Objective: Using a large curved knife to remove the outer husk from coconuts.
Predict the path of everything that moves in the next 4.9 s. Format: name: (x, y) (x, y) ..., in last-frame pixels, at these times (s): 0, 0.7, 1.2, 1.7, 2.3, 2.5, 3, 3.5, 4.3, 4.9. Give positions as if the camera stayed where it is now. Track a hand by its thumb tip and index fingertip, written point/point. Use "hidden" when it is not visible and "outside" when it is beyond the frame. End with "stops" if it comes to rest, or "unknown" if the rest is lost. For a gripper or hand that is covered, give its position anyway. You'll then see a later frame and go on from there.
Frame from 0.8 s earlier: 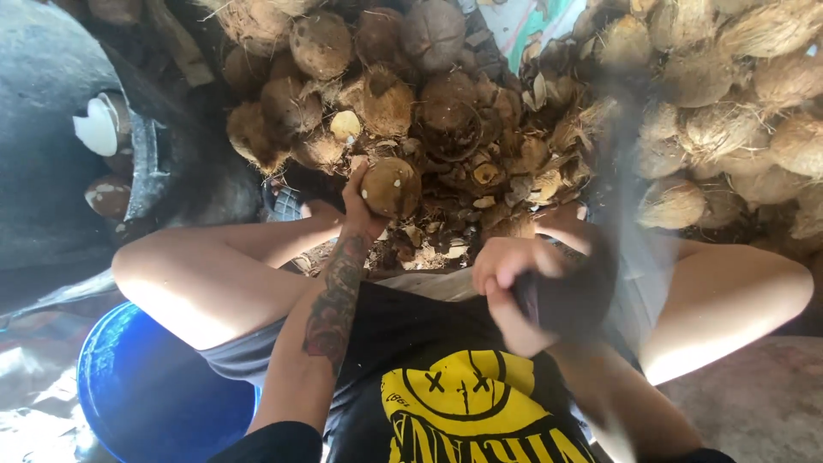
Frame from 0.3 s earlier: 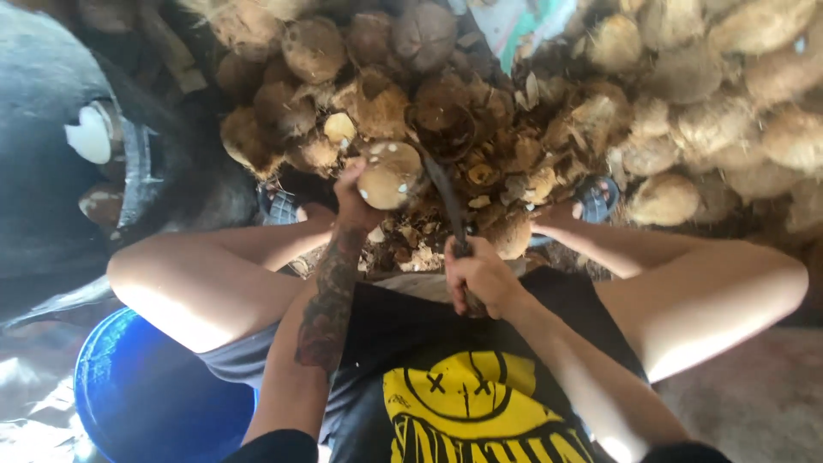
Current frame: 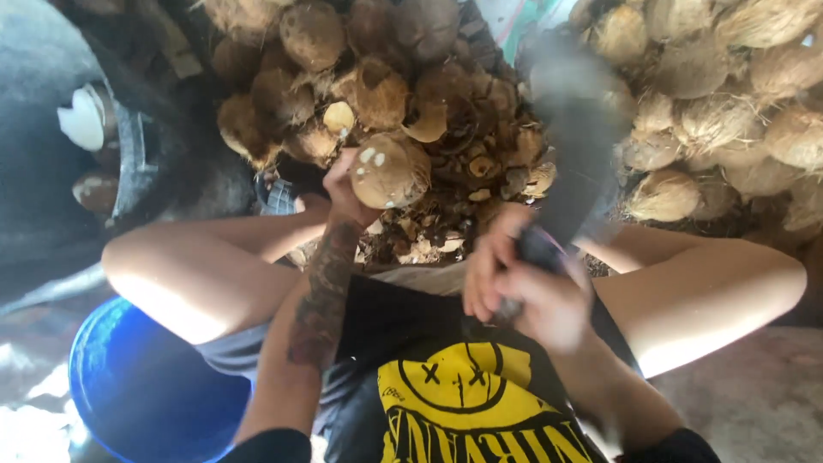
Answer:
husked round coconut with white patches: (390, 171) (397, 183) (400, 180) (390, 192) (391, 169) (385, 163) (395, 177) (397, 181) (402, 186) (406, 191)
large curved knife: (572, 174) (540, 184) (464, 190) (614, 421) (521, 158) (645, 193) (462, 193) (457, 187) (459, 235) (444, 236)
left hand: (350, 145)/(385, 139) (378, 152)/(394, 150) (370, 153)/(398, 146) (364, 167)/(384, 166) (347, 145)/(388, 142) (342, 143)/(379, 131) (361, 140)/(396, 139) (362, 147)/(395, 143) (389, 149)/(407, 155) (394, 151)/(417, 161)
right hand: (495, 285)/(507, 267) (490, 261)/(495, 282) (466, 254)/(467, 237) (484, 311)/(507, 305) (477, 253)/(479, 248) (531, 284)/(539, 284) (472, 252)/(468, 243) (467, 241)/(467, 239) (461, 280)/(468, 257) (468, 311)/(462, 261)

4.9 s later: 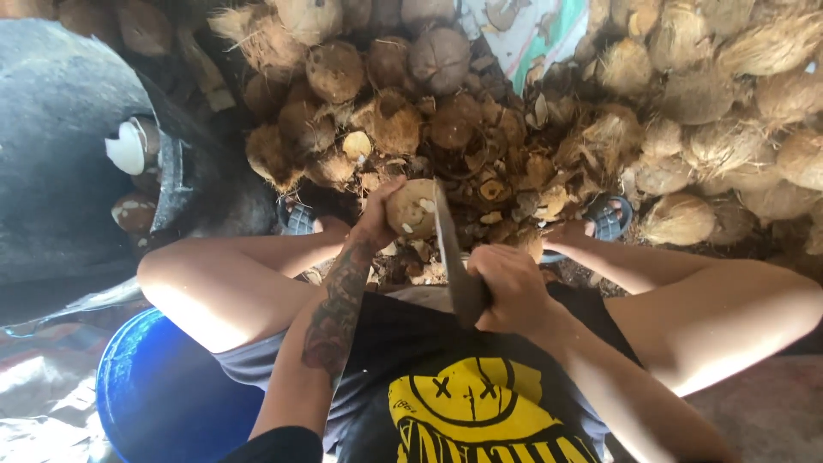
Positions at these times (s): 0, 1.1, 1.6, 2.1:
husked round coconut with white patches: (414, 210) (408, 190) stops
large curved knife: (450, 250) (438, 221) (458, 203) (423, 234)
left hand: (402, 172)/(424, 181) (383, 159)/(408, 178) (381, 153)/(408, 163) (388, 156)/(410, 166)
right hand: (474, 321)/(469, 274) (471, 267)/(467, 241) (470, 251)/(468, 236) (464, 254)/(468, 242)

